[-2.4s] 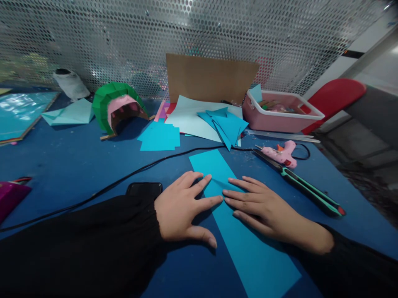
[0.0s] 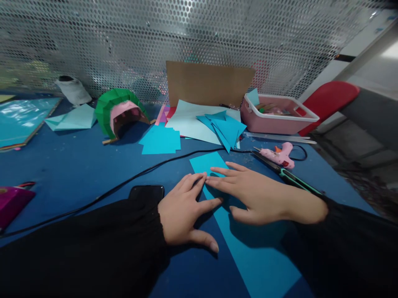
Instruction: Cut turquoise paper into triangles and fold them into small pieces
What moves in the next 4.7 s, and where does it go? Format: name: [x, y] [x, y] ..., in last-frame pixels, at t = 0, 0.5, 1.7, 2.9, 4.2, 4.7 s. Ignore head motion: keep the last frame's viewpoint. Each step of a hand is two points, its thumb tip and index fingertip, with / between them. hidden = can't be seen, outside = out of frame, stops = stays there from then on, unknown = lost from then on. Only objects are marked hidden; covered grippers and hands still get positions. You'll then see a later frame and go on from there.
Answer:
small folded turquoise paper: [228, 201] [228, 201] [254, 209] [245, 172] [227, 182] [224, 177]
left hand: [220, 259]/[223, 200] [222, 265]/[225, 199] [165, 200]/[163, 180] [204, 163]/[211, 156] [208, 189]/[203, 181] [208, 187]/[199, 154]
right hand: [236, 207]/[206, 186] [267, 210]/[238, 190] [254, 198]/[250, 190] [249, 173]/[247, 146] [234, 195]/[233, 194] [233, 189]/[244, 195]

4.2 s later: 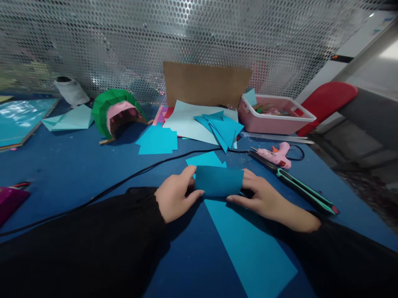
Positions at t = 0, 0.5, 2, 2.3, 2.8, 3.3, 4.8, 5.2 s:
green and black utility knife: [295, 182] [295, 182] [295, 182] [295, 182] [295, 182] [295, 182] [292, 178] [276, 180]
left hand: [203, 189]/[198, 181] [203, 187]/[194, 154] [203, 189]/[198, 159] [203, 190]/[198, 160] [203, 191]/[197, 161] [199, 189]/[204, 179] [202, 191]/[209, 177] [203, 197]/[209, 178]
right hand: [229, 195]/[228, 194] [228, 189]/[239, 195] [230, 189]/[238, 195] [231, 189]/[239, 195] [230, 190]/[238, 194] [234, 193]/[221, 195] [288, 183]/[285, 171] [279, 189]/[266, 177]

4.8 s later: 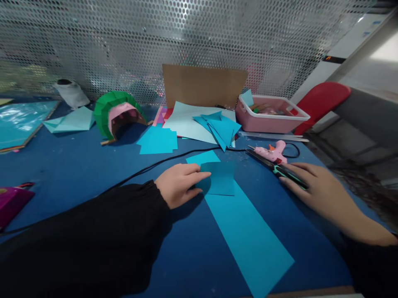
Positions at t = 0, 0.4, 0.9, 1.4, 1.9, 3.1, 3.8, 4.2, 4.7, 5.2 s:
small folded turquoise paper: [218, 180] [215, 179] [215, 185] [215, 186] [215, 186] [218, 193] stops
green and black utility knife: [287, 173] [271, 175] [261, 182] [260, 187] [261, 185] [263, 187] [264, 187] [260, 187] [258, 190] [254, 199]
left hand: [202, 187]/[209, 174] [203, 192]/[208, 175] [196, 197]/[214, 191] unknown
right hand: [284, 178]/[281, 167] [275, 184]/[263, 173] [262, 186]/[242, 185] [265, 191]/[244, 190] [265, 191]/[246, 187] [259, 192]/[241, 188] [264, 192]/[241, 190] [260, 191]/[236, 190] [255, 196]/[232, 195] [255, 204]/[231, 205]

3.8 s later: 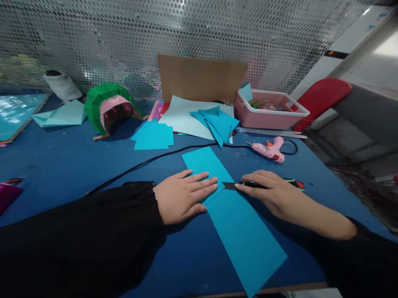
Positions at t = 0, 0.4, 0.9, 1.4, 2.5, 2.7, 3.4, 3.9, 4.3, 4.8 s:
small folded turquoise paper: [213, 190] [213, 190] [213, 190] [213, 190] [213, 190] [213, 190] [213, 190] [213, 190] [213, 190] [207, 178]
turquoise paper rectangle: hidden hidden hidden hidden [205, 194] [202, 191] [206, 175] [190, 126] [155, 125] [155, 125]
green and black utility knife: [260, 185] [255, 184] [253, 187] [249, 197] [247, 211] [272, 192] [294, 179] stops
left hand: [208, 210]/[218, 187] [208, 209]/[218, 187] [209, 210]/[218, 186] [209, 211]/[218, 187] [202, 197]/[217, 188] [203, 193]/[202, 169] [203, 183]/[192, 183] [206, 201]/[212, 185] [208, 209]/[209, 190] [207, 198]/[198, 188]
right hand: [260, 189]/[236, 187] [256, 188]/[232, 187] [250, 193]/[228, 192] [250, 201]/[226, 202] [258, 214]/[233, 218] [278, 199]/[257, 194] [218, 180]/[215, 175] [193, 134]/[194, 136] [175, 150]/[174, 147] [207, 176]/[207, 174]

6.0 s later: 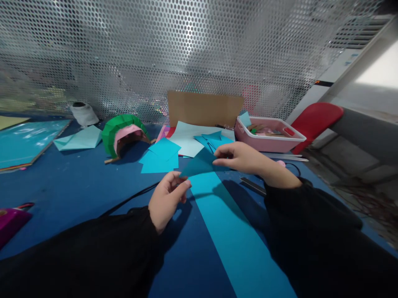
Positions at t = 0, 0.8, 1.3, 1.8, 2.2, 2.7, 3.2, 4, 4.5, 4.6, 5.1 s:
small folded turquoise paper: [202, 163] [223, 149] stops
long turquoise paper strip: [236, 237] [236, 237] [236, 237] [236, 237] [242, 253] [247, 252] [247, 257] [242, 247] [244, 249] [245, 250] [246, 252]
left hand: [192, 181]/[186, 181] [191, 182]/[189, 181] [214, 221]/[220, 215] [217, 237]/[223, 233] [217, 237]/[223, 233] [217, 243]/[218, 221] [209, 231]/[204, 209] [202, 227]/[199, 185] [205, 223]/[198, 185] [207, 229]/[201, 188] [210, 246]/[204, 198]
right hand: [214, 162]/[217, 162] [224, 154]/[230, 149] [217, 181]/[213, 173] [213, 195]/[205, 175] [213, 193]/[206, 175] [212, 174]/[209, 169] [215, 205]/[206, 202] [218, 210]/[204, 206] [217, 219]/[203, 208] stops

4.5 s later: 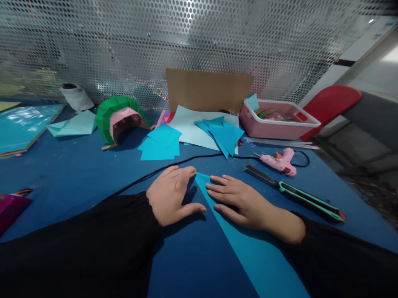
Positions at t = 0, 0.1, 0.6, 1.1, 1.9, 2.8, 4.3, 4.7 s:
left hand: [206, 211]/[199, 173] [208, 218]/[202, 176] [211, 234]/[205, 186] [211, 234]/[203, 184] [208, 211]/[195, 174] [208, 211]/[199, 175] [212, 230]/[203, 179] [208, 247]/[207, 184]
right hand: [218, 207]/[204, 196] [218, 207]/[205, 196] [218, 208]/[204, 197] [218, 208]/[205, 197] [218, 206]/[206, 197] [218, 206]/[205, 198] [218, 206]/[206, 197] [221, 195]/[210, 185]

